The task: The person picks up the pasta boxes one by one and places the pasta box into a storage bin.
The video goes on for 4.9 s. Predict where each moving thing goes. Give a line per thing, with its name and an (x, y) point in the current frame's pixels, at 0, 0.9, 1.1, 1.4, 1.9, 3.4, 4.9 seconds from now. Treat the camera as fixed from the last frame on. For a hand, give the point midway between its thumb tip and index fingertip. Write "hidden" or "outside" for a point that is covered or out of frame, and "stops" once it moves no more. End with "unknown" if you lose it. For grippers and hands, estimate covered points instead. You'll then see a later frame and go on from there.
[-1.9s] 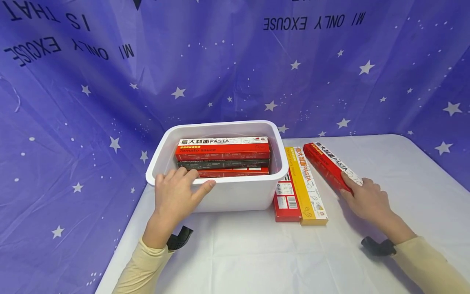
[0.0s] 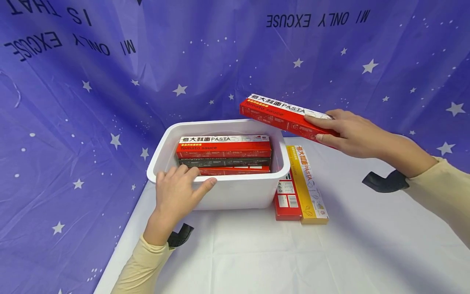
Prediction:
red and white pasta box: (289, 118) (233, 138) (224, 146) (219, 155) (220, 163) (227, 165) (228, 169)
right hand: (311, 130) (260, 146) (250, 152) (237, 161) (227, 169) (227, 172) (232, 177)

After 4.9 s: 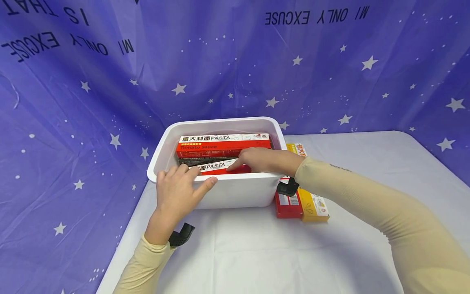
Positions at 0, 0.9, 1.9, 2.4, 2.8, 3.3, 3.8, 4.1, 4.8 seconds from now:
yellow and white pasta box: (312, 202) (312, 202) (312, 202) (312, 202) (312, 202) (312, 202) (311, 181) (311, 181) (315, 178)
right hand: (232, 176) (251, 151) (314, 144) (314, 159) (305, 171) (298, 183) (298, 184) (298, 185) (311, 186)

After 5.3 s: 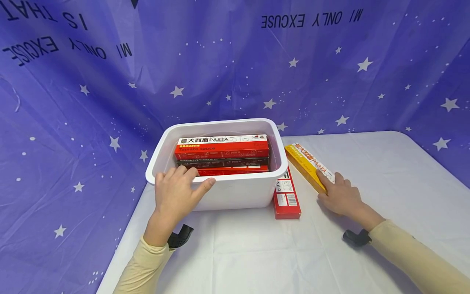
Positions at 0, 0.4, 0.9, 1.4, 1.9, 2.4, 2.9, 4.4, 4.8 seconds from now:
yellow and white pasta box: (316, 172) (317, 172) (318, 171) (315, 158) (311, 138) (297, 121) (271, 120) (220, 161) (221, 162)
right hand: (319, 183) (317, 183) (318, 182) (322, 169) (321, 150) (310, 136) (286, 133) (229, 167) (228, 170)

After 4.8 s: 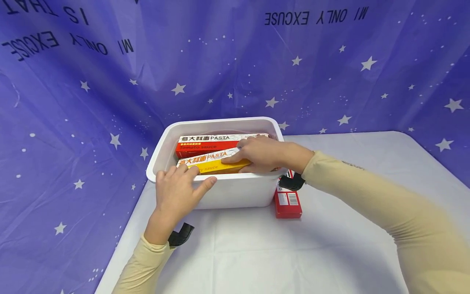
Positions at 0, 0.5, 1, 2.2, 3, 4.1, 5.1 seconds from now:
yellow and white pasta box: (222, 161) (224, 163) (223, 165) (226, 172) stops
right hand: (229, 169) (226, 171) (224, 172) (230, 171) (246, 150) (298, 158) (282, 183)

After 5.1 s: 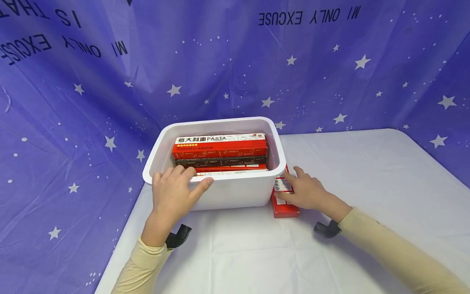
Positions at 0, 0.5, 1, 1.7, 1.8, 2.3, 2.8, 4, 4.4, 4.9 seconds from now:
red pasta box with barcode label: (283, 185) (282, 185) (288, 181) (292, 176) (292, 176) (293, 175) (293, 170) (283, 123) (258, 129) (230, 139)
right hand: (279, 182) (271, 187) (286, 186) (290, 180) (290, 180) (291, 181) (295, 177) (292, 128) (272, 133) (247, 145)

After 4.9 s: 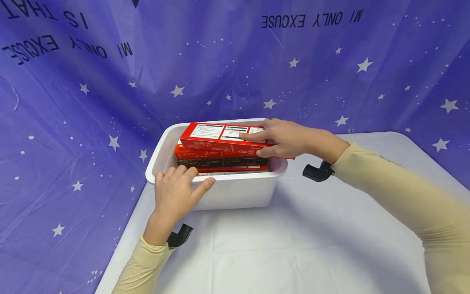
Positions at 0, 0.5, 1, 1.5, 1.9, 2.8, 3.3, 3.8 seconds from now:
red pasta box with barcode label: (235, 139) (221, 153) (219, 161) (216, 165) (215, 167) (217, 164) (218, 165) hidden
right hand: (249, 146) (235, 160) (233, 168) (229, 171) (229, 175) (232, 170) (234, 168) unknown

